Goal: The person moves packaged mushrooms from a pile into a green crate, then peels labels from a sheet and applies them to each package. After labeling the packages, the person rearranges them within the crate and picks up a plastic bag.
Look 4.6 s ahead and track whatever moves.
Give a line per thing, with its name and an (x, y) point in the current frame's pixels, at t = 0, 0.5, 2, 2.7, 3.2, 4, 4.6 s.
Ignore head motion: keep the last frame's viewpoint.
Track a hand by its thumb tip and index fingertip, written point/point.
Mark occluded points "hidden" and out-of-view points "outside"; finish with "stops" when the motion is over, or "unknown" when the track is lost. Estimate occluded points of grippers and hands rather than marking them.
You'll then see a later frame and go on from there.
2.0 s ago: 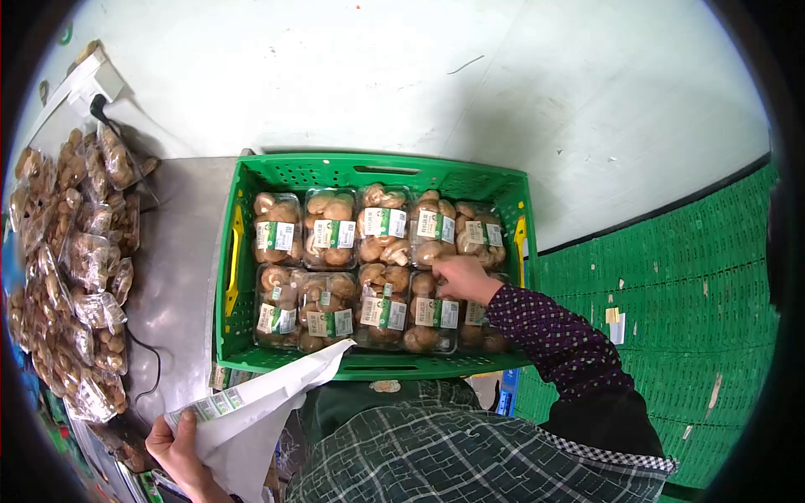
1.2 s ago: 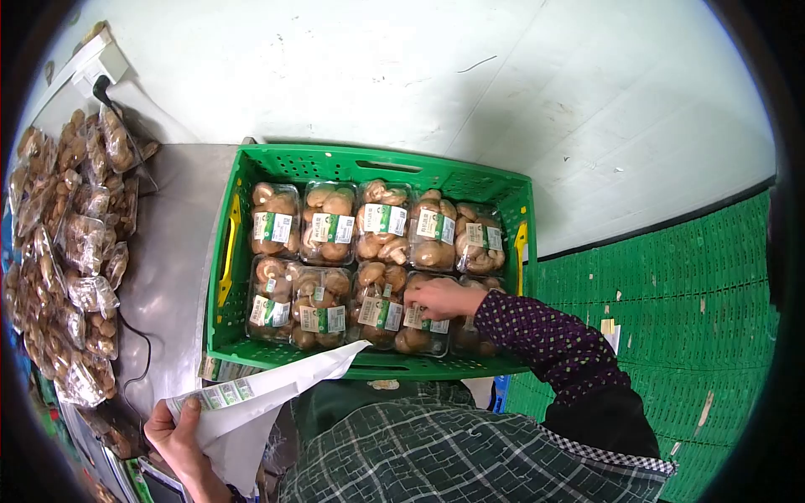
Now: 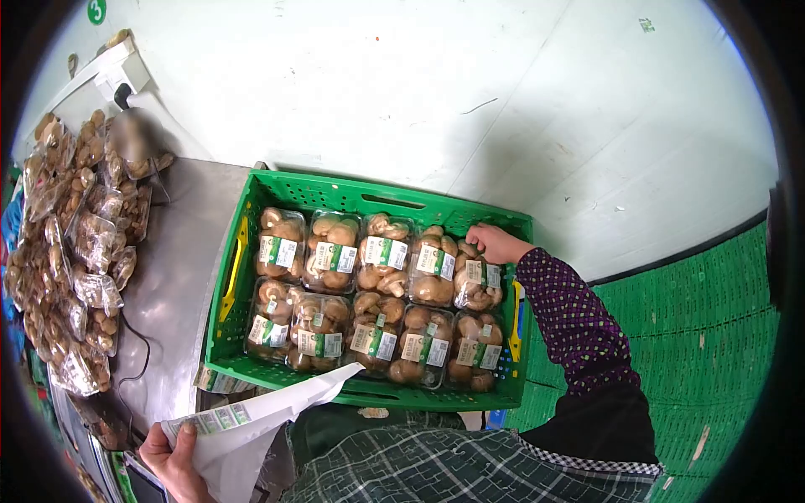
white label backing sheet: (252, 417) (237, 423) (267, 408) (226, 416) (211, 425) (231, 430) (191, 418)
left hand: (186, 422)/(186, 422) (196, 412)/(191, 430) (199, 404)/(193, 393) (190, 398)/(193, 418) (191, 406)/(197, 427) (186, 419)/(194, 432) (159, 416)/(162, 420)
right hand: (486, 253)/(472, 244) (456, 244)/(449, 234) (449, 236)/(457, 229) (257, 383)/(238, 349) (207, 411)/(195, 400) (335, 225)/(339, 213) (177, 313)/(175, 303)

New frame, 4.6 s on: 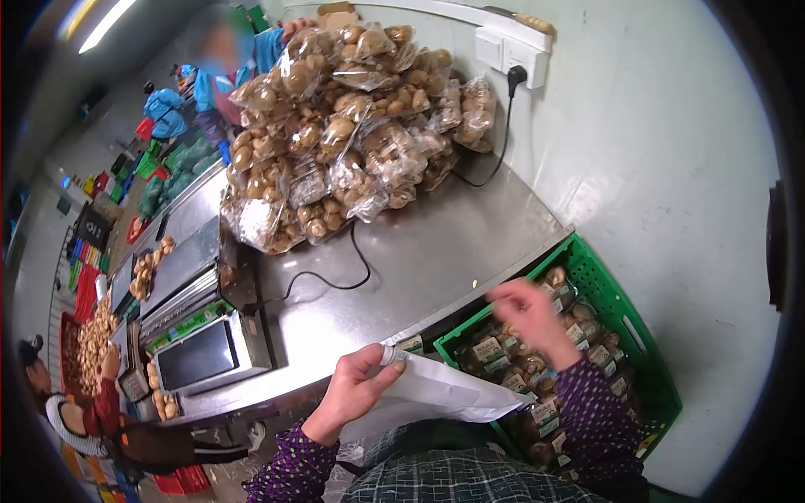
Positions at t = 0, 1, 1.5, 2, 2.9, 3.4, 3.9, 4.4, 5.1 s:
white label backing sheet: (440, 394) (424, 314) (301, 440) hidden hidden hidden hidden hidden hidden
clear pack of mushrooms: hidden hidden hidden hidden (395, 157) (405, 158) (598, 285) (588, 291) (580, 298)
clear pack of mushrooms: hidden hidden hidden hidden (358, 188) (367, 200) (451, 266) (534, 315) (589, 331)
left hand: (402, 368)/(395, 370) (395, 340)/(379, 330) (298, 466)/(302, 472) (350, 396)/(340, 395) (358, 201)/(358, 208) (361, 215)/(370, 219) (424, 286)/(426, 284) (508, 351)/(499, 332) (531, 333)/(554, 299)
right hand: (495, 308)/(496, 297) (467, 373)/(475, 362) (430, 366)/(432, 357) (361, 372)/(362, 368) (420, 173)/(429, 181) (424, 156)/(434, 160) (593, 309)/(605, 302) (579, 325)/(554, 311) (610, 337)/(603, 332)

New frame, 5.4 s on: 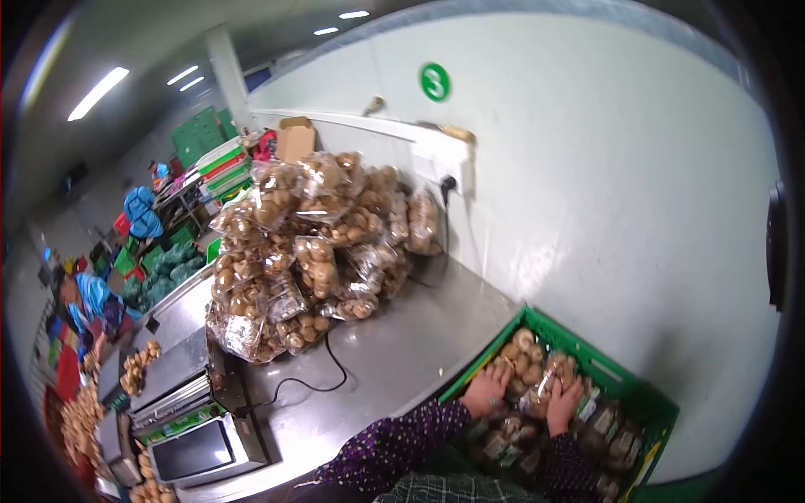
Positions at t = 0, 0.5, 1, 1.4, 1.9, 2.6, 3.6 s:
clear pack of mushrooms: hidden hidden (211, 261) (229, 265) (203, 261) (358, 353) hidden
clear pack of mushrooms: hidden hidden hidden hidden (218, 272) (236, 279) (241, 276)
left hand: (498, 396)/(507, 367) (383, 370)/(376, 356) (200, 266)/(196, 273) (224, 267)/(223, 279) (190, 263)/(190, 271) (213, 285)/(211, 293) (222, 274)/(224, 286)
right hand: (557, 383)/(581, 376) (468, 350)/(480, 340) (384, 334)/(386, 327) (341, 350)/(344, 345) (283, 347)/(288, 346) (350, 343)/(358, 351) (346, 350)/(354, 361)

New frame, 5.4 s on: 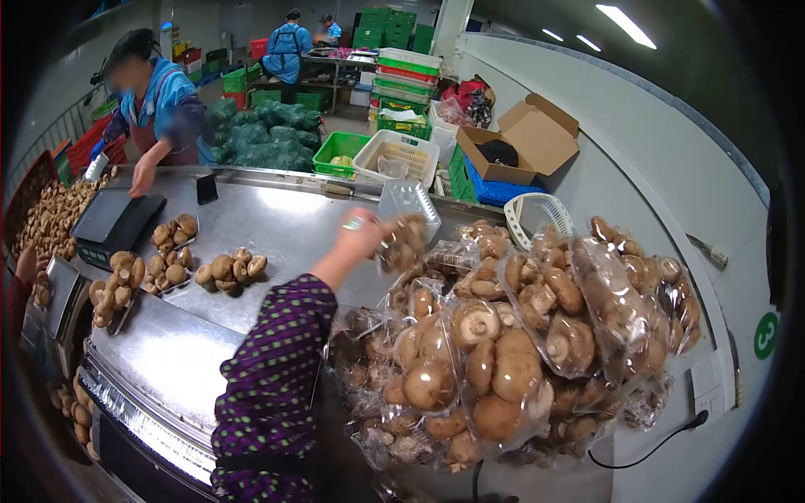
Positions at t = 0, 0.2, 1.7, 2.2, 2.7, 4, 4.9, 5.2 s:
clear pack of mushrooms: hidden (373, 189) outside stops
clear pack of mushrooms: hidden hidden (342, 387) hidden hidden hidden (551, 484) (551, 484)
clear pack of mushrooms: hidden (312, 326) (254, 357) hidden hidden hidden hidden hidden
clear pack of mushrooms: (450, 258) (450, 258) (450, 258) (450, 258) (441, 260) (477, 260) (605, 444) hidden

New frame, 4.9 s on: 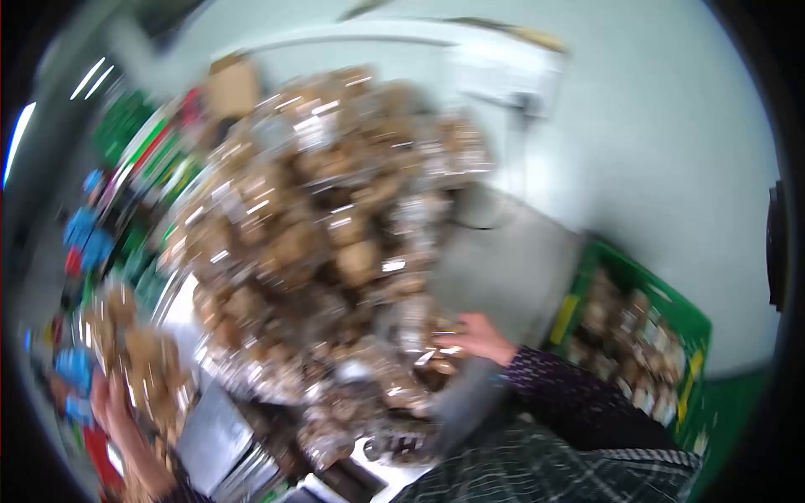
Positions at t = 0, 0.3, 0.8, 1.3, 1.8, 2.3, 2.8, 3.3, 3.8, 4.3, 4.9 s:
clear pack of mushrooms: hidden (639, 319) (639, 319) (639, 319) (639, 319) (642, 323) (619, 301) (643, 315) (636, 303) (623, 310) (627, 313)
clear pack of mushrooms: (434, 348) (575, 325) (677, 358) (672, 347) (677, 344) (677, 344) (677, 344) (677, 344) (677, 344) (660, 339) (667, 339)
clear pack of mushrooms: (384, 375) (384, 375) (384, 375) (384, 375) (384, 375) (384, 375) (384, 375) (384, 375) (384, 375) (384, 375) (389, 357)
clear pack of mushrooms: (138, 358) (499, 428) (646, 369) (660, 334) (659, 331) (670, 328) (665, 326) (661, 325) (656, 324) (652, 329) (652, 329)
left hand: (116, 370)/(120, 364) (453, 433)/(446, 422) (637, 363)/(633, 362) (659, 328)/(651, 329) (626, 322)/(627, 296) (616, 316)/(616, 290) (616, 312)/(606, 286) (626, 339)/(624, 306) (646, 354)/(653, 319) (643, 354)/(645, 319) (444, 385)/(421, 364)
right hand: (444, 343)/(450, 332) (591, 331)/(604, 297) (695, 334)/(693, 333) (685, 323)/(685, 321) (640, 358)/(659, 322) (640, 355)/(659, 320) (620, 299)/(628, 274) (647, 353)/(663, 320) (642, 357)/(650, 332) (659, 354)/(674, 338) (672, 360)/(684, 344)

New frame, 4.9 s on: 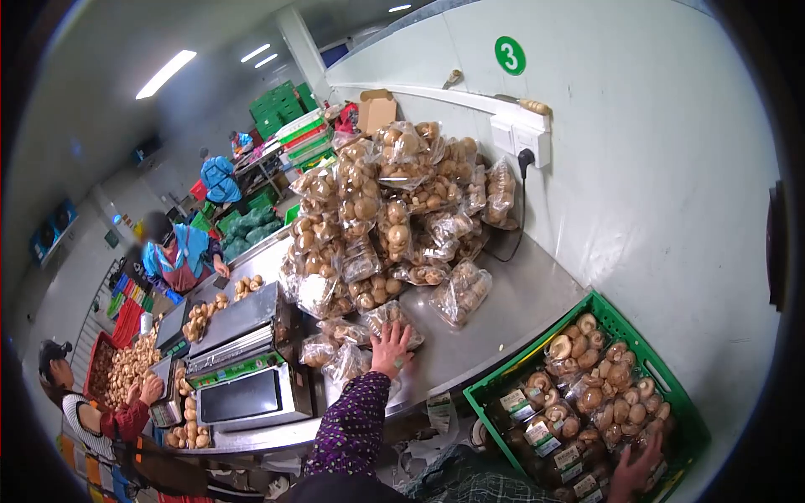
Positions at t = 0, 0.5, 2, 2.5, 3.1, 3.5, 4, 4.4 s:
clear pack of mushrooms: (352, 368) (352, 368) (352, 368) (352, 368) (352, 368) (359, 372) (390, 355) (470, 382)
clear pack of mushrooms: (394, 324) (423, 294) (660, 464) stops
clear pack of mushrooms: (460, 294) (460, 294) (460, 294) (469, 288) (541, 402) (534, 397) stops
left hand: (413, 352)/(403, 323) (412, 305)/(379, 304) (585, 442)/(604, 422) (464, 313)/(451, 288) (482, 396)/(483, 376) (360, 380)/(334, 361) (389, 380)/(380, 374) (324, 372)/(314, 341)
right hand: (633, 447)/(654, 432) (538, 458)/(549, 438) (651, 478)/(655, 472) (624, 472)/(617, 471) (557, 403)/(557, 400) (542, 403)/(554, 401) (381, 392)/(401, 359) (480, 396)/(487, 379)

